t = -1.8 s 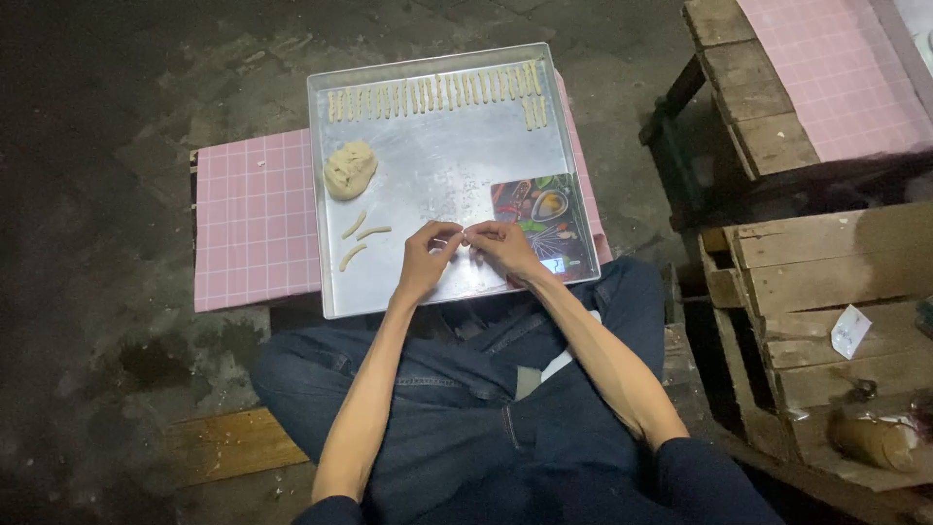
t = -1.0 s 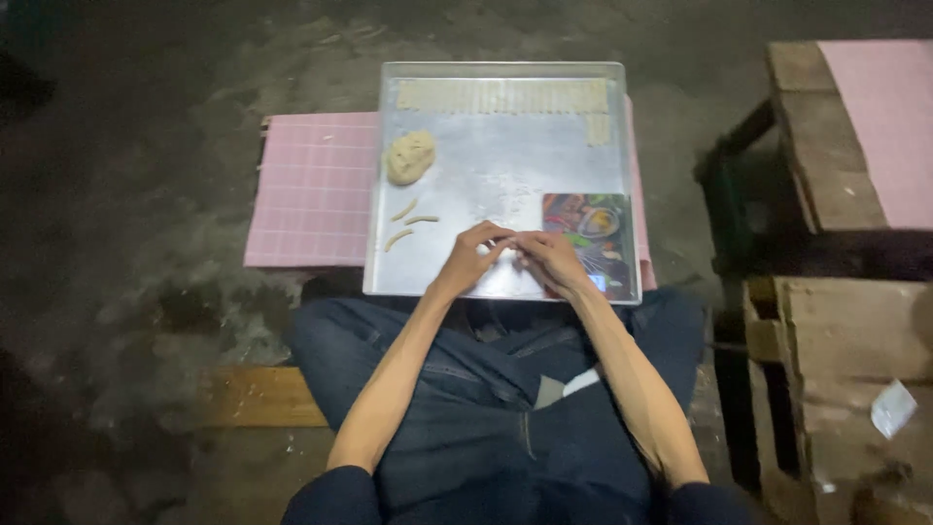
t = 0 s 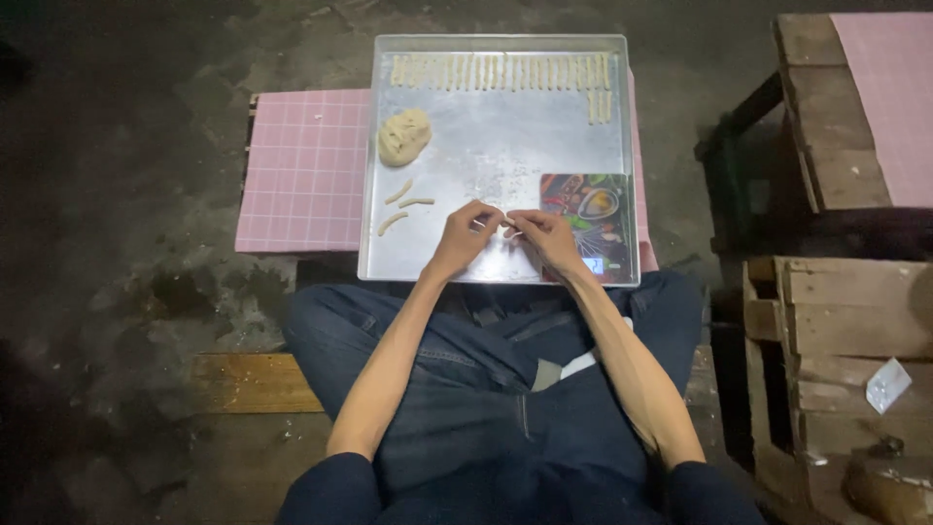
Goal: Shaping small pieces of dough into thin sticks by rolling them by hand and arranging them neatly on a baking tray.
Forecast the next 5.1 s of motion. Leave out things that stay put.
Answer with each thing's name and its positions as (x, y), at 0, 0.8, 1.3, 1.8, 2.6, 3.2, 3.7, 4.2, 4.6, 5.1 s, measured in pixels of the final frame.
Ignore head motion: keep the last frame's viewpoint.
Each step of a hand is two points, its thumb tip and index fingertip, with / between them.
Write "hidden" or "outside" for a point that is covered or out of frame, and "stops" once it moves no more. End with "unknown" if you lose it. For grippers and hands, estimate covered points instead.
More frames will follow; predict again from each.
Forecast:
twisted dough stick: (507, 222) (503, 217) (504, 204) (548, 138) (556, 112) (557, 110) (560, 109) (555, 110) (569, 103) (569, 103)
thin dough strip: (417, 201) (417, 201) (417, 201) (417, 201) (417, 201) (417, 201) (417, 201) (417, 201) (409, 206) (400, 211)
left hand: (502, 218)/(501, 217) (494, 209)/(493, 204) (505, 196)/(497, 189) (551, 129)/(548, 124) (545, 111)/(543, 105) (538, 105)/(545, 109) (549, 99)/(547, 98) (538, 98)/(545, 107) (458, 108)/(461, 108) (356, 196)/(359, 197)
right hand: (513, 219)/(509, 215) (514, 223)/(508, 212) (517, 219)/(522, 208) (639, 179)/(642, 172) (618, 182)/(614, 179) (613, 182)/(609, 181) (611, 183)/(607, 182) (612, 182)/(606, 182) (605, 170)/(605, 166) (405, 216)/(409, 207)

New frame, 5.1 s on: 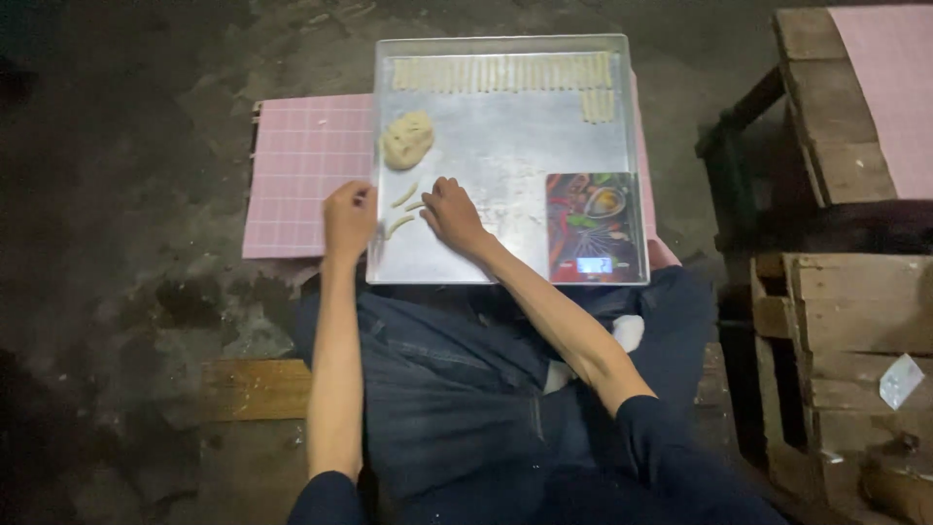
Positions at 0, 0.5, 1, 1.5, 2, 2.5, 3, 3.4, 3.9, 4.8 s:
thin dough strip: (415, 206) (485, 194) (583, 206) (588, 203) (588, 204) (544, 209) (481, 229) (486, 227) (487, 223) hidden
left hand: (372, 191)/(374, 192) (392, 192)/(391, 192) (412, 208)/(409, 208) (420, 210)/(417, 210) (424, 212)/(420, 211) (437, 211)/(437, 209) (474, 237)/(465, 222) (477, 228)/(478, 225) (483, 224)/(481, 225) (514, 201)/(476, 173)
right hand: (420, 211)/(424, 202) (484, 196)/(486, 194) (617, 186)/(615, 178) (605, 212)/(608, 204) (600, 212)/(603, 205) (551, 213)/(553, 207) (495, 231)/(494, 223) (492, 228)/(493, 226) (492, 225)/(489, 222) (525, 205)/(521, 199)

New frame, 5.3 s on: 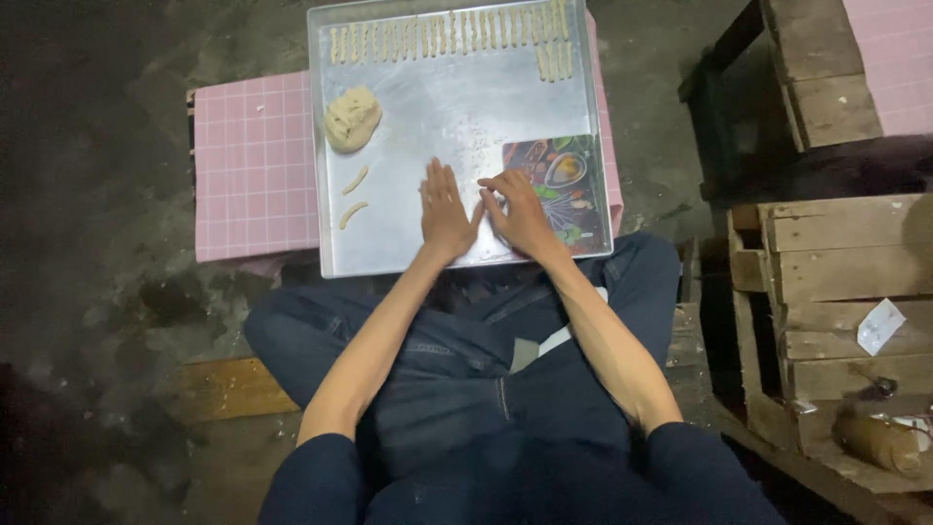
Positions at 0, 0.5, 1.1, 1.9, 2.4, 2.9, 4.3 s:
thin dough strip: hidden hidden hidden (444, 194) (420, 192) hidden hidden
left hand: (482, 198)/(446, 170) (475, 195)/(438, 170) (472, 186)/(442, 164) (381, 175)/(375, 147) (376, 205)/(376, 185) (377, 196)/(370, 174) (358, 199)/(354, 183)
right hand: (481, 192)/(477, 186) (481, 197)/(476, 189) (486, 210)/(481, 202) (454, 247)/(462, 217) (405, 217)/(429, 179) (392, 144)/(419, 108) (385, 170)/(398, 126)

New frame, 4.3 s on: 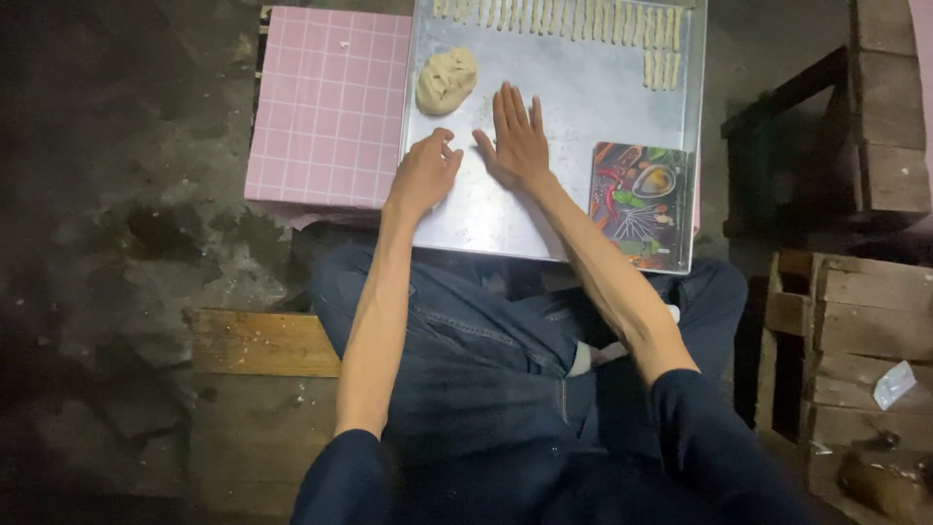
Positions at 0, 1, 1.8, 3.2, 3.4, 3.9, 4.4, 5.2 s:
thin dough strip: hidden (530, 179) (524, 163) (506, 127) (509, 139) (516, 172) (507, 170) (520, 156)
left hand: (456, 156)/(450, 138) (461, 160)/(451, 147) (457, 147)/(447, 137) (455, 157)/(447, 140) (454, 157)/(447, 140) (458, 154)/(448, 142) (474, 164)/(464, 150) (472, 160)/(461, 147)
right hand: (477, 133)/(501, 90) (521, 205)/(542, 176) (515, 179)/(535, 142) (481, 129)/(521, 95) (492, 99)/(530, 66) (479, 209)/(491, 179) (473, 205)/(508, 182) (499, 186)/(524, 152)

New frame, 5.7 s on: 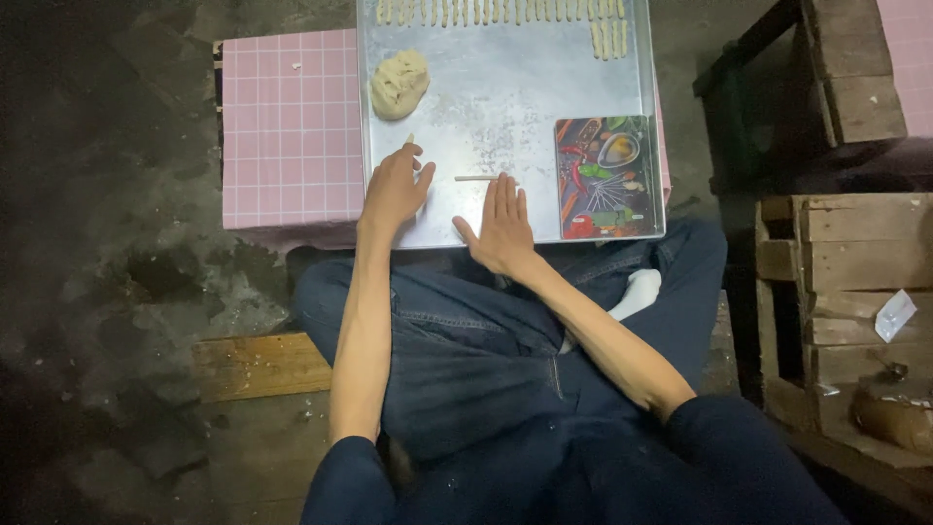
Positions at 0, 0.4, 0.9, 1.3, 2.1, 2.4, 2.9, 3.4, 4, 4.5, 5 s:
thin dough strip: (483, 178) (499, 117) (505, 141) (485, 177) (502, 123) (496, 164) (486, 185) (490, 188) (516, 172) (518, 172) (515, 183)
left hand: (429, 165)/(417, 155) (428, 168)/(417, 154) (426, 169)/(417, 154) (425, 165)/(413, 154) (423, 170)/(413, 156) (429, 166)/(416, 157) (449, 193)/(445, 175) (461, 190)/(457, 188) (491, 163)/(488, 158) (496, 165)/(495, 159) (505, 171)/(495, 154)
right hand: (456, 215)/(493, 185) (487, 105)/(528, 66) (451, 144)/(478, 99) (446, 224)/(461, 189) (441, 97)/(466, 53) (435, 198)/(452, 161) (506, 202)/(514, 189) (517, 198)/(519, 196) (540, 178)/(540, 167) (545, 170)/(543, 158) (530, 187)/(527, 173)

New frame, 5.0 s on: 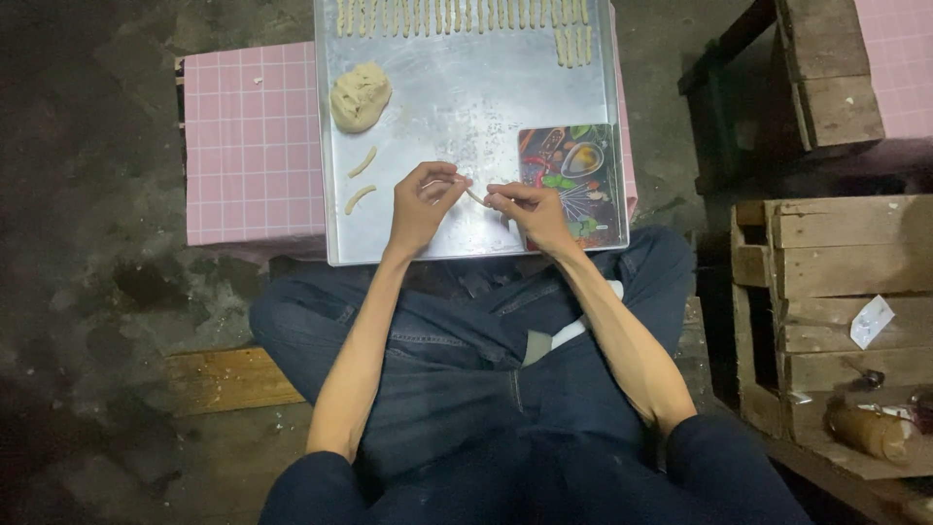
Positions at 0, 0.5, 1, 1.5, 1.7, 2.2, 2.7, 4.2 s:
left hand: (464, 187)/(455, 169) (481, 198)/(480, 187) (491, 206)/(488, 199) (497, 225)/(481, 197) (487, 218)/(481, 202) (487, 206)/(486, 201) (484, 202)/(481, 194) (480, 199)/(478, 190)

